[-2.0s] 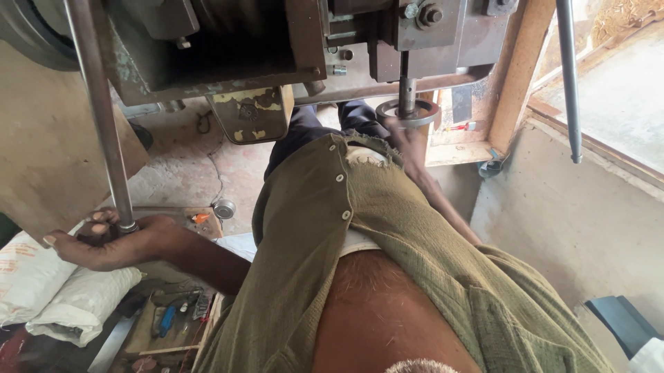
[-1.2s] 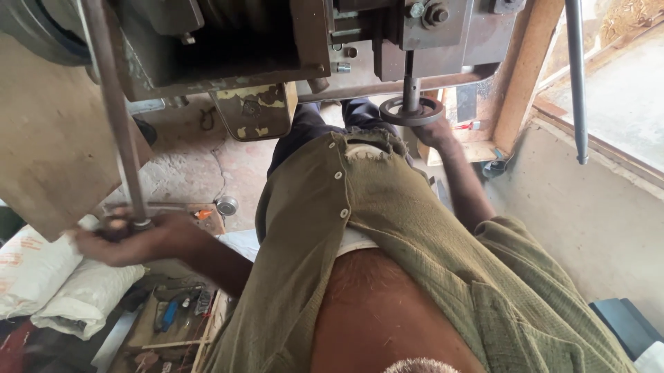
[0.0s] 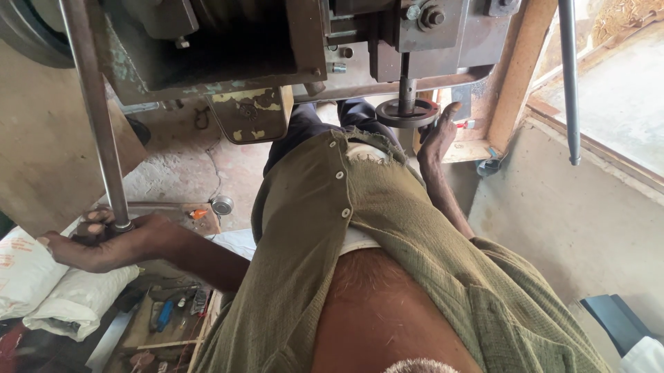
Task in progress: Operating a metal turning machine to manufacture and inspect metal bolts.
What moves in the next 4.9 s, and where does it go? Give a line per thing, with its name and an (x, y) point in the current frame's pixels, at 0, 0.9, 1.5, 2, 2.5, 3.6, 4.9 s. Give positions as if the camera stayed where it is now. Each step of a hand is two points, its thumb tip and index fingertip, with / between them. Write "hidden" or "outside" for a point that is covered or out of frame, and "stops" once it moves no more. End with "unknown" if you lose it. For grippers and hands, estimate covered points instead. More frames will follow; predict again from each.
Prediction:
left hand: (61, 251)/(48, 225) (68, 245)/(54, 225) (64, 249)/(50, 225) (66, 250)/(50, 223) (74, 245)/(50, 225) (76, 243)/(76, 219) (67, 240)/(53, 223)
right hand: (460, 107)/(429, 122) (425, 121)/(413, 128) (394, 121)/(382, 117) (406, 126)/(400, 123) (461, 105)/(432, 119) (381, 123)/(382, 124) (459, 105)/(433, 121)

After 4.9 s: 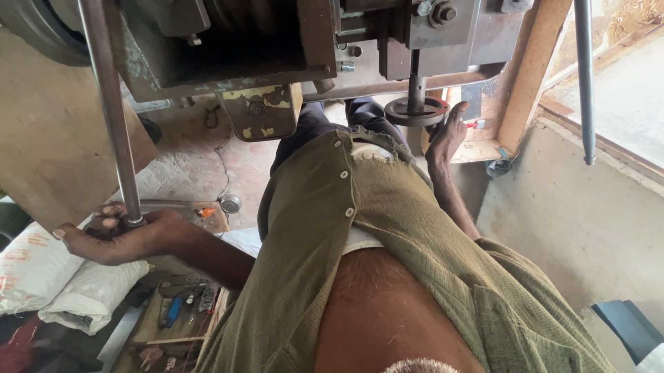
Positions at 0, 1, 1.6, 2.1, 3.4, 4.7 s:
left hand: (81, 238)/(68, 221) (88, 242)/(74, 219) (101, 222)/(67, 226) (70, 237)/(78, 220) (86, 242)/(71, 221) (86, 243)/(69, 222)
right hand: (468, 106)/(441, 122) (406, 135)/(400, 135) (419, 128)/(413, 121) (451, 113)/(428, 127) (410, 132)/(402, 129) (465, 109)/(435, 116)

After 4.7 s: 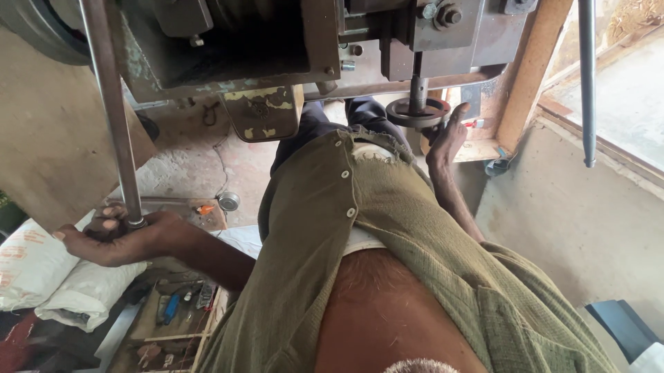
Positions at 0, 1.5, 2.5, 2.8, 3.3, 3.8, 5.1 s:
long steel lever: (116, 112) (130, 113) (121, 114) (120, 115) (130, 116) (130, 107) (127, 99)
left hand: (83, 242)/(66, 221) (132, 209)/(92, 238) (102, 216)/(65, 237) (103, 215)/(65, 239) (106, 214)/(72, 235) (115, 218)/(81, 219) (105, 209)/(65, 228)
right hand: (465, 109)/(435, 115) (409, 113)/(402, 112) (466, 107)/(434, 112) (472, 105)/(436, 108) (405, 116)/(401, 117) (408, 127)/(400, 119) (475, 105)/(440, 116)

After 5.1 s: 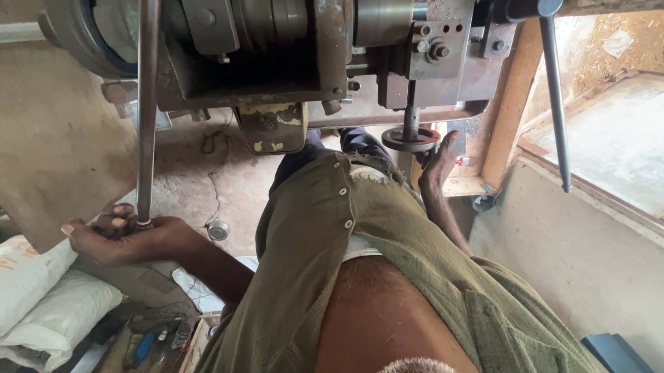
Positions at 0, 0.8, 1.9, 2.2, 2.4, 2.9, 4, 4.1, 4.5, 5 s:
long steel lever: (146, 112) (146, 111) (148, 100) (146, 96) (146, 97) (149, 98) (161, 83) (152, 83) (152, 87) (149, 89)
left hand: (111, 212)/(71, 227) (119, 207)/(81, 234) (119, 209)/(78, 228) (115, 215)/(80, 226) (116, 211)/(79, 228) (118, 220)/(82, 227) (124, 212)/(90, 225) (104, 226)/(71, 221) (110, 222)/(75, 224) (114, 216)/(77, 224)
right hand: (457, 135)/(426, 144) (403, 140)/(399, 140) (419, 150)/(414, 147) (398, 150)/(395, 148) (448, 132)/(426, 146) (466, 134)/(435, 151) (405, 138)/(396, 134) (388, 152)/(386, 137) (415, 141)/(406, 136) (460, 131)/(428, 145)

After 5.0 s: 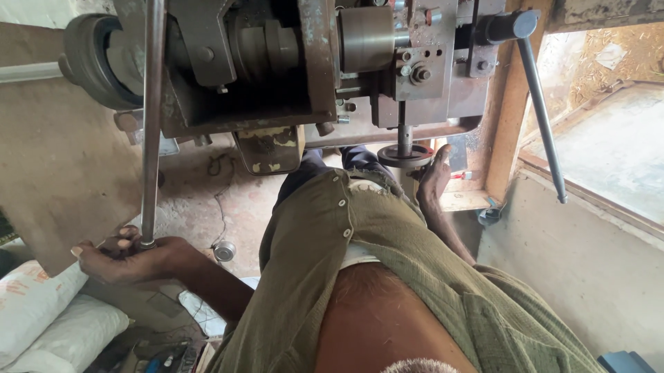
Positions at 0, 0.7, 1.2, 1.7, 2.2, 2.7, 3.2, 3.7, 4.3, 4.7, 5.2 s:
left hand: (117, 241)/(82, 250) (118, 241)/(82, 251) (122, 243)/(90, 253) (114, 241)/(81, 248) (112, 247)/(76, 256) (97, 260)/(88, 242) (120, 244)/(88, 249) (128, 237)/(93, 250) (121, 233)/(85, 245) (110, 249)/(83, 243) (91, 262)/(90, 238)
right hand: (448, 148)/(420, 162) (403, 157)/(399, 162) (389, 171)/(386, 161) (395, 173)/(391, 168) (419, 157)/(406, 165) (452, 148)/(422, 162) (399, 155)/(392, 161) (400, 168)/(390, 168) (415, 164)/(407, 161) (417, 161)/(406, 165) (453, 148)/(426, 160)

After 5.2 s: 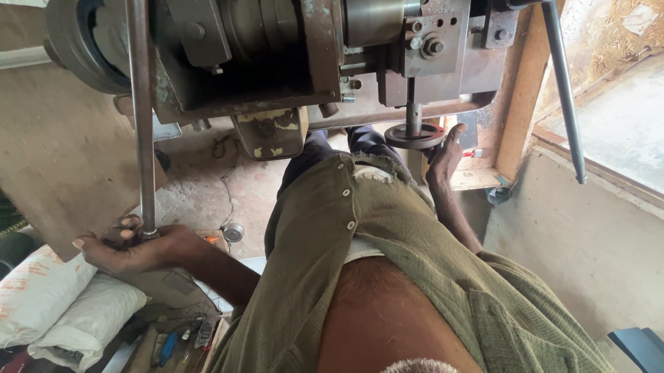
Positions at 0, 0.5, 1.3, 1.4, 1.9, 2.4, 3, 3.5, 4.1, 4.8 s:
left hand: (92, 249)/(90, 225) (117, 234)/(86, 236) (129, 226)/(94, 241) (118, 227)/(85, 242) (83, 248)/(98, 235) (86, 248)/(94, 231) (103, 249)/(94, 234) (93, 253)/(91, 235) (117, 231)/(79, 250) (120, 224)/(81, 245)
right hand: (465, 128)/(436, 141) (413, 138)/(408, 142) (403, 145)/(392, 140) (399, 150)/(390, 144) (412, 148)/(403, 154) (463, 128)/(434, 142) (430, 133)/(415, 149) (411, 154)/(401, 155) (416, 150)/(406, 144) (460, 128)/(431, 137)

